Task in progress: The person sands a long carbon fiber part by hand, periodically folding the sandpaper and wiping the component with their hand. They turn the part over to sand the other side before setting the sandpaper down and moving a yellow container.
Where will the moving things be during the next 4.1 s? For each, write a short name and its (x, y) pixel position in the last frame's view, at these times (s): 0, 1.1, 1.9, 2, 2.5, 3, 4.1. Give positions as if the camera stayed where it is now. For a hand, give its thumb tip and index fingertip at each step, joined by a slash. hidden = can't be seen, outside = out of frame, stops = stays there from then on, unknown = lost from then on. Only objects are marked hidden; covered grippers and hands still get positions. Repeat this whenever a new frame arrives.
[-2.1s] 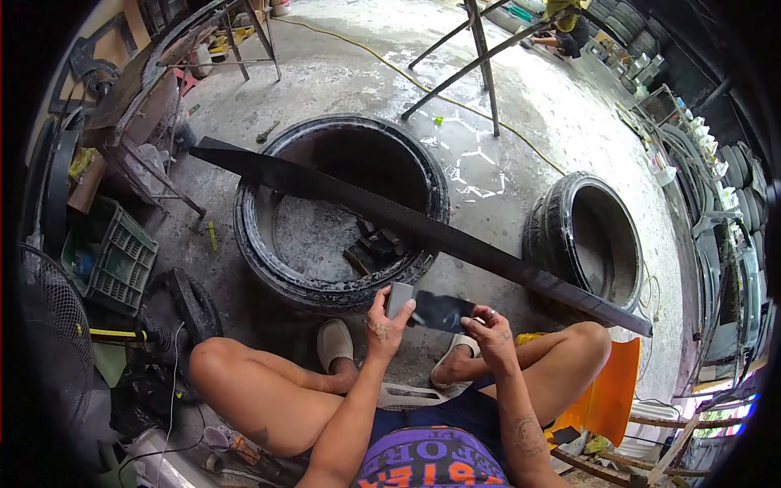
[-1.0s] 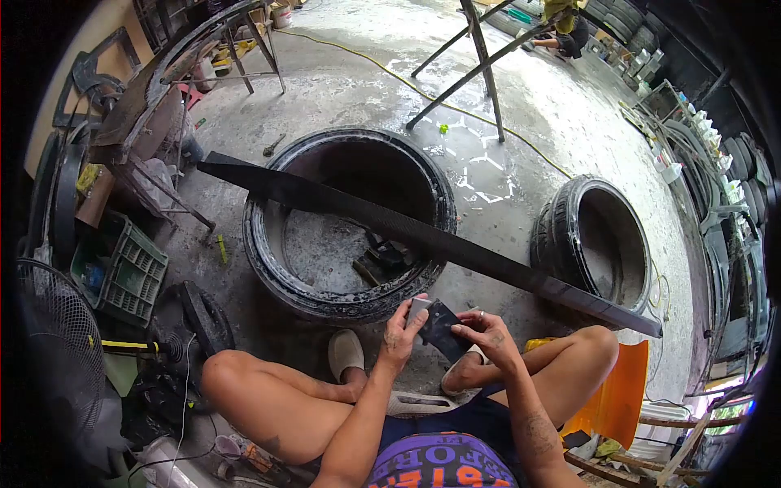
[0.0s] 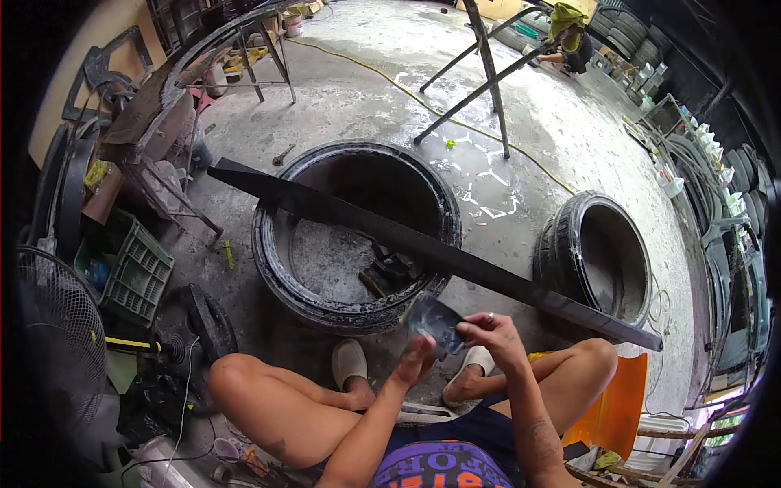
long black carbon fiber part: (437, 253) (437, 253) (437, 253) (437, 253) (437, 253) (441, 250) (442, 268)
dark sandpaper with grey sanding block: (437, 323) (438, 343) (436, 330) (435, 327) (428, 328) (430, 333) (394, 299)
left hand: (424, 336)/(443, 320) (422, 317)/(447, 319) (427, 319)/(432, 317) (423, 316)/(429, 307) (434, 325)/(426, 321) (438, 330)/(428, 329) (405, 299)/(391, 293)
right hand: (464, 326)/(461, 323) (461, 346)/(451, 325) (444, 328)/(443, 322) (444, 331)/(438, 320) (472, 315)/(483, 276) (508, 292)/(509, 265) (472, 287)/(474, 263)

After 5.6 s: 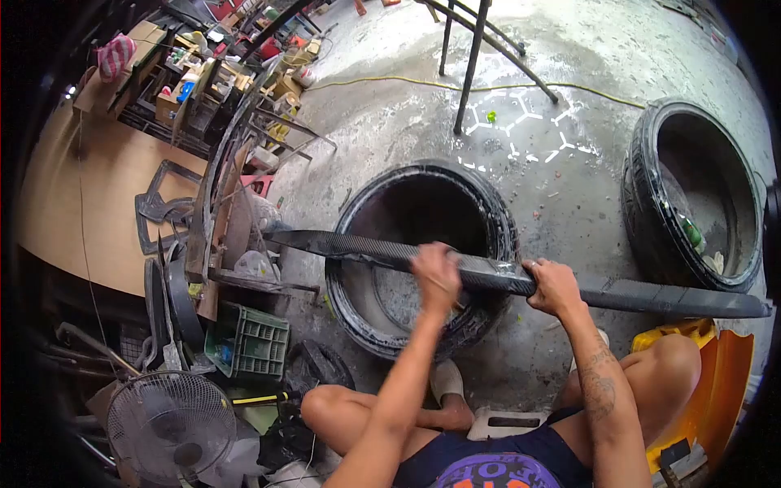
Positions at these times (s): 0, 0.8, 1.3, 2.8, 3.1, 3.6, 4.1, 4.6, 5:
long black carbon fiber part: (500, 276) (478, 276) (494, 280) (513, 257) (516, 255) (522, 258) (514, 255) (508, 253) (498, 249)
dark sandpaper with grey sanding block: (442, 257) (425, 256) (471, 273) (475, 242) (444, 232) (527, 255) (466, 231) (466, 237) (449, 236)
left hand: (455, 256)/(452, 252) (447, 260)/(441, 254) (486, 274)/(479, 265) (488, 241)/(480, 234) (460, 231)/(453, 225) (525, 255)/(519, 244) (476, 234)/(469, 226) (476, 237)/(464, 230) (459, 233)/(452, 227)
right hand: (537, 293)/(527, 269) (536, 293)/(526, 267) (536, 296)/(525, 269) (533, 273)/(525, 251) (530, 269)/(544, 255) stops

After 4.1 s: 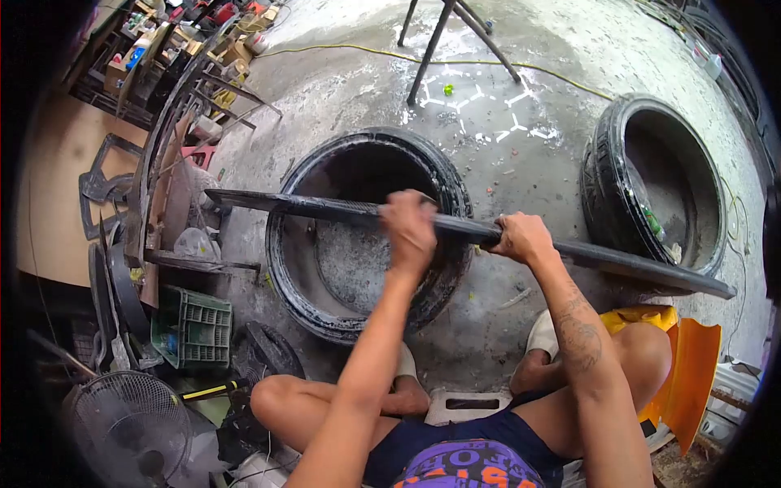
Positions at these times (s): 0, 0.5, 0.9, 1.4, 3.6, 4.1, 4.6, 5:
long black carbon fiber part: (470, 232) (467, 229) (459, 225) (449, 218) (360, 185) stops
dark sandpaper with grey sanding block: (420, 204) (419, 211) (401, 209) (282, 205) hidden hidden (414, 233) (418, 213)
left hand: (431, 208)/(423, 198) (430, 211)/(418, 203) (412, 206)/(405, 199) (287, 198)/(277, 199) unknown

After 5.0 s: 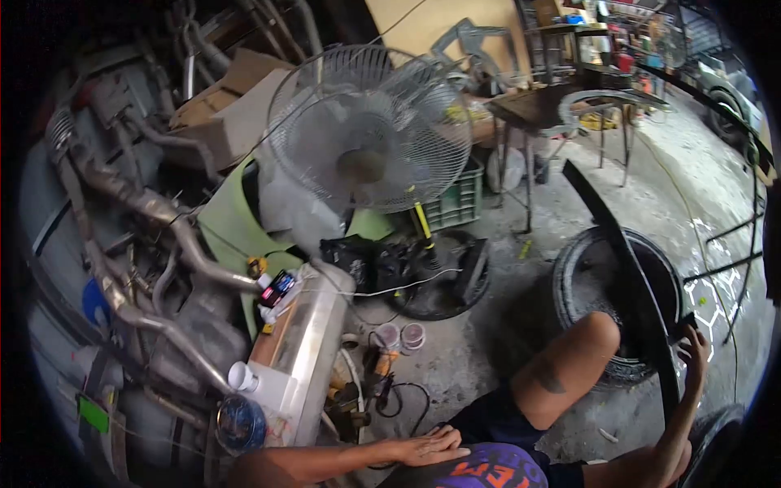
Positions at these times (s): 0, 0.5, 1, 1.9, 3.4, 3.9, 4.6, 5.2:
dark sandpaper with grey sanding block: (683, 327) (690, 347) (691, 364) (693, 362) hidden (697, 358) (655, 387) (653, 362)
left hand: (459, 457)/(467, 445) (339, 306)/(326, 295) (305, 299)/(280, 293) (327, 290)/(315, 289) unknown
right hand: (691, 329)/(688, 328) (695, 348)/(695, 347) stops

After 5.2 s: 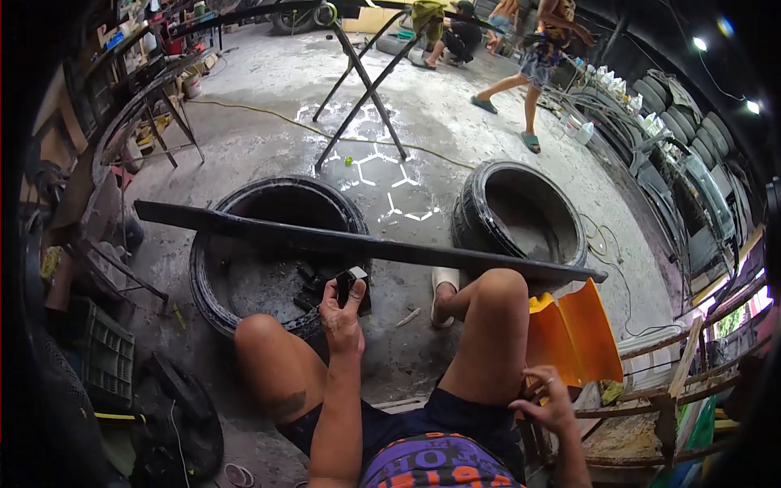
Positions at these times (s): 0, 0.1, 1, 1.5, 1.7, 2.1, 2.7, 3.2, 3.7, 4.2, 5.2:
dark sandpaper with grey sanding block: (351, 285) (353, 288) (401, 332) (415, 343) (430, 333) (422, 328) (437, 311) (438, 306) (491, 294) (414, 310) (409, 312)
left hand: (359, 281)/(353, 278) (359, 283)/(353, 277) (411, 339)/(399, 325) (426, 351)/(418, 344) (442, 337)/(431, 331) (432, 333)/(422, 321) (444, 317)/(438, 305) (444, 304)/(436, 304) (493, 284)/(488, 292) (413, 299)/(415, 302) (408, 299)/(409, 310)
right hand: (512, 405)/(525, 376) (503, 412)/(518, 392) (513, 394)/(511, 388) (496, 394)/(493, 393) (495, 385)/(491, 385) (512, 364)/(506, 366) (518, 366)/(511, 371) (531, 368)/(520, 371) (553, 298)/(545, 297) (550, 296)/(547, 300) (560, 306)/(562, 304)

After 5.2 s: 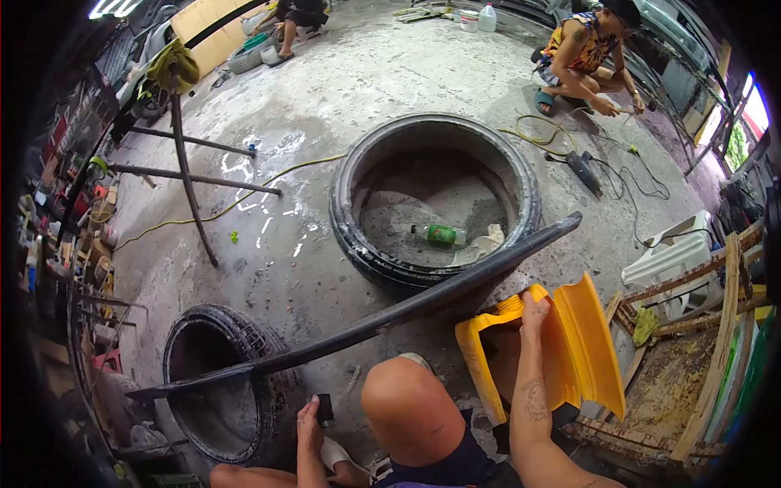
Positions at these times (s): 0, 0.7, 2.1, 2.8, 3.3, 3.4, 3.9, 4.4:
long black carbon fiber part: (360, 332) (360, 332) (288, 345) (268, 352) (282, 346) (286, 344) (293, 340) (295, 340)
dark sandpaper with grey sanding block: (323, 407) (330, 404) (260, 335) (198, 361) (209, 359) (239, 345) (297, 322) (304, 322)
left hand: (314, 398)/(324, 403) (326, 396)/(330, 396) (266, 329)/(260, 337) (201, 350)/(201, 359) (220, 347)/(219, 355) (242, 336)/(241, 343) (301, 313)/(299, 319) (311, 311)/(305, 320)
right hand: (525, 293)/(527, 287) (526, 344)/(519, 347) (366, 321)/(363, 299) (364, 322)/(361, 299) (366, 323)/(360, 298) (364, 320)/(358, 294) (380, 313)/(379, 285) (383, 314)/(379, 289)

